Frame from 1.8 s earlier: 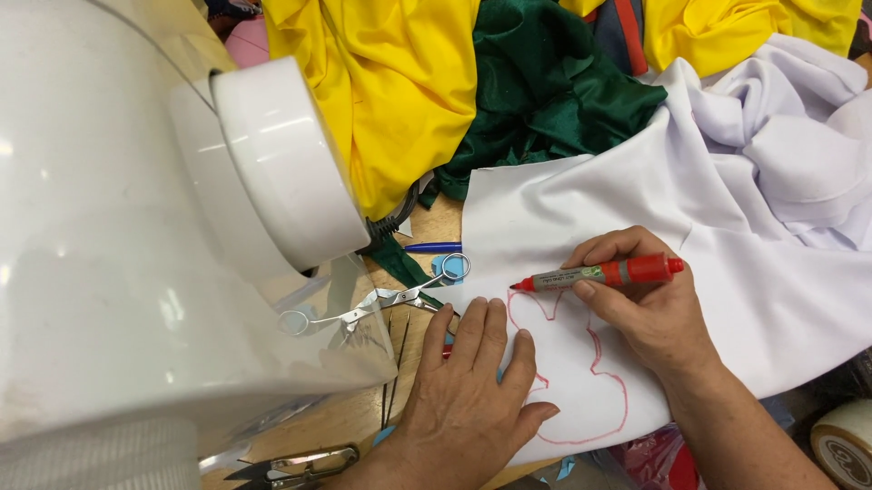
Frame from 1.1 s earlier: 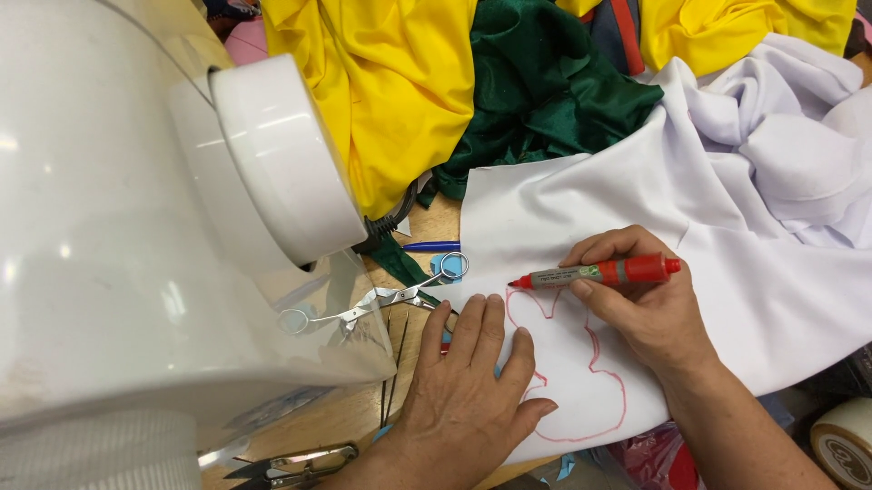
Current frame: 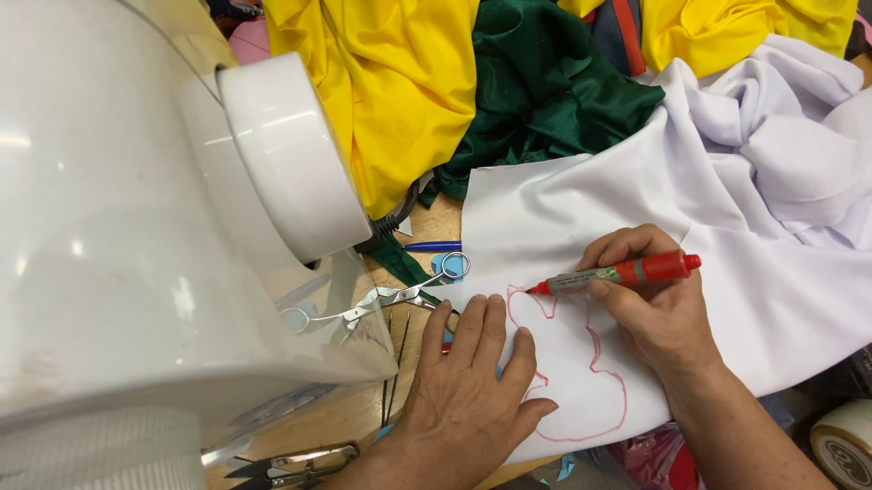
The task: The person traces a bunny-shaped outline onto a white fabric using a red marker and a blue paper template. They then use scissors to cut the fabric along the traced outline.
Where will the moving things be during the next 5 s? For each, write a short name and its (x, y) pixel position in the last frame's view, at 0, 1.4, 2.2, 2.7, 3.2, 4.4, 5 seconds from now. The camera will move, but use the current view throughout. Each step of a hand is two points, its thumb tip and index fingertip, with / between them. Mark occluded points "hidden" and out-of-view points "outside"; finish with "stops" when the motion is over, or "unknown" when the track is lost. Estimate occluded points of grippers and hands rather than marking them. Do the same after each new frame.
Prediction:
red marker: (614, 275) (600, 283) (595, 283) (603, 280) (602, 279) (614, 281) (828, 313)
left hand: (550, 404)/(521, 335) (549, 405)/(523, 334) (548, 405)/(524, 334) (550, 401)/(516, 325) (546, 383)/(508, 332) (545, 382)/(510, 330) (613, 483)/(559, 445)
right hand: (592, 287)/(608, 265) (578, 296)/(593, 275) (573, 294)/(586, 274) (580, 292)/(597, 269) (581, 292)/(596, 269) (589, 292)/(606, 272) (808, 319)/(836, 300)

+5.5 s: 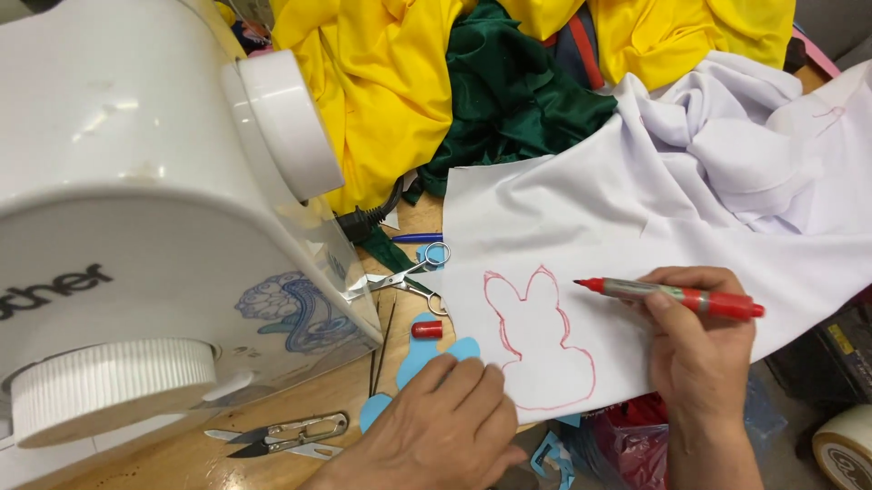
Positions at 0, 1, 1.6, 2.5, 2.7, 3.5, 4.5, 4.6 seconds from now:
red marker: (670, 297) (621, 277) (633, 277) (640, 283) (679, 291) (734, 465) (599, 403) (586, 387)
left hand: (525, 451)/(504, 401) (562, 392)/(535, 313) (566, 319)/(529, 260) (565, 318)/(530, 259) (559, 348)/(534, 281) outside outside/(363, 487) outside/(394, 480)
right hand: (653, 299)/(672, 284) (600, 276)/(617, 261) (612, 278)/(632, 262) (620, 285)/(639, 270) (667, 294)/(681, 283) (727, 463)/(735, 461) (574, 400)/(597, 383) (565, 384)/(586, 370)

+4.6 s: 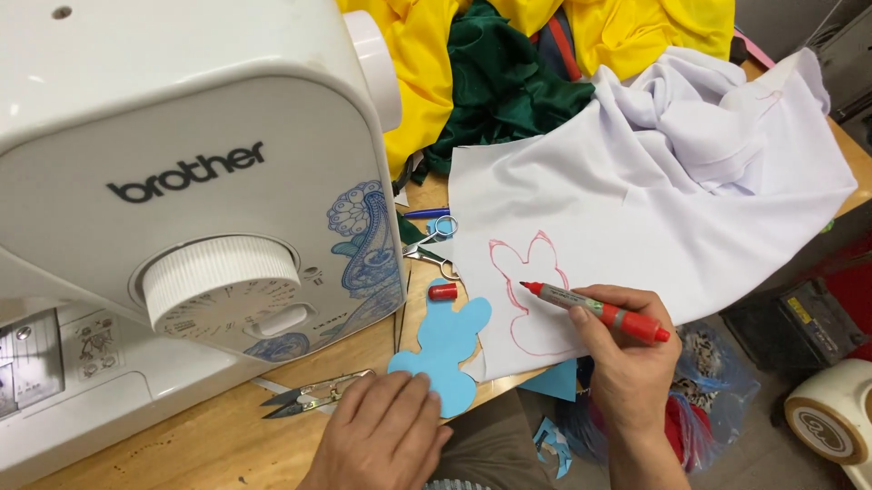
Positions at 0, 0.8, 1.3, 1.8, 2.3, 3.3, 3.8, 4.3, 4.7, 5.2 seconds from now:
red marker: (597, 309) (591, 257) (622, 250) (636, 242) (588, 247) (569, 254) (572, 254) (580, 255) stops
left hand: (452, 429)/(436, 402) (508, 327)/(488, 274) (454, 309)/(461, 290) (468, 314)/(452, 304) (481, 298)/(490, 251) stops
right hand: (578, 309)/(595, 295) (576, 256)/(589, 246) (612, 245)/(623, 237) (631, 242)/(640, 236) (573, 251)/(588, 237) (553, 261)/(567, 243) (557, 260)/(571, 244) (566, 262)/(578, 245) stops

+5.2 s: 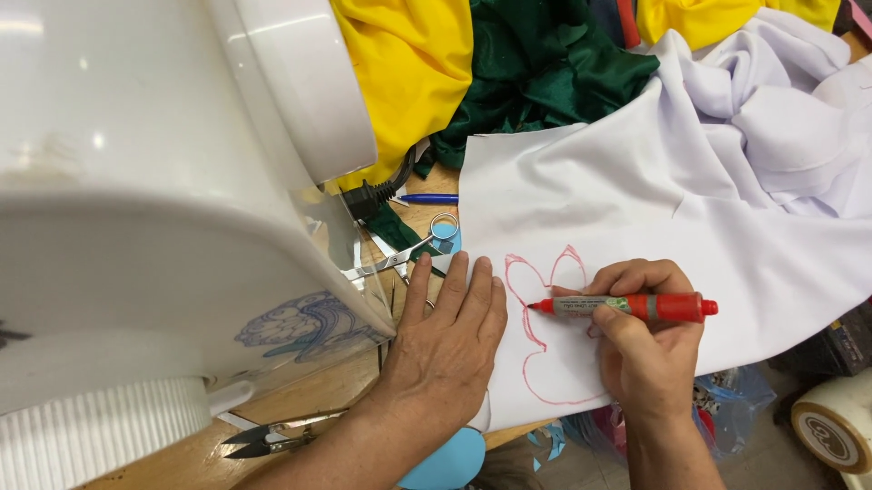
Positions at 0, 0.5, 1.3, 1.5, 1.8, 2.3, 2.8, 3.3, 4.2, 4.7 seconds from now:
red marker: (623, 306) (619, 306) (633, 317) (649, 329) (635, 338) (792, 361) (788, 385) (757, 403) (647, 388) (606, 408)
red marker cap: (406, 350) (406, 350) (406, 350) (406, 350) (406, 350) (406, 350) (406, 350) (406, 350) (414, 341) (437, 420)
left hand: (483, 338)/(498, 282) (480, 336)/(499, 281) (481, 338)/(499, 284) (481, 344)/(506, 289) (493, 373)/(513, 326) (504, 427)/(524, 384) (453, 471)/(452, 444) outside/(413, 469) (393, 388)/(406, 364) (423, 468)/(435, 450)
right hand: (603, 312)/(620, 295) (596, 314)/(617, 294) (616, 326)/(629, 310) (628, 339)/(642, 322) (615, 350)/(632, 334) (788, 368)/(808, 358) (796, 408)/(811, 400) (759, 434)/(779, 416) (632, 441)/(649, 420) (583, 478)/(602, 445)

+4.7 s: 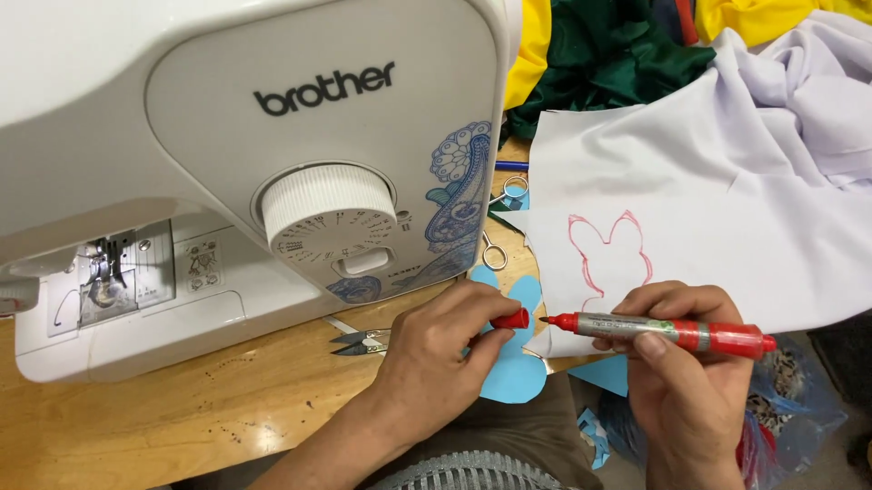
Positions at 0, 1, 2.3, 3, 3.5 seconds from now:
red marker: (659, 332) (635, 346) (486, 168) stops
red marker cap: (511, 320) (536, 343) (505, 200) stops
left hand: (508, 327)/(518, 312) (552, 352)/(526, 341) (743, 328)/(740, 319) (828, 351)/(809, 321) (728, 278)/(720, 218)
right hand: (641, 339)/(658, 316) (613, 347)/(630, 328) outside outside outside

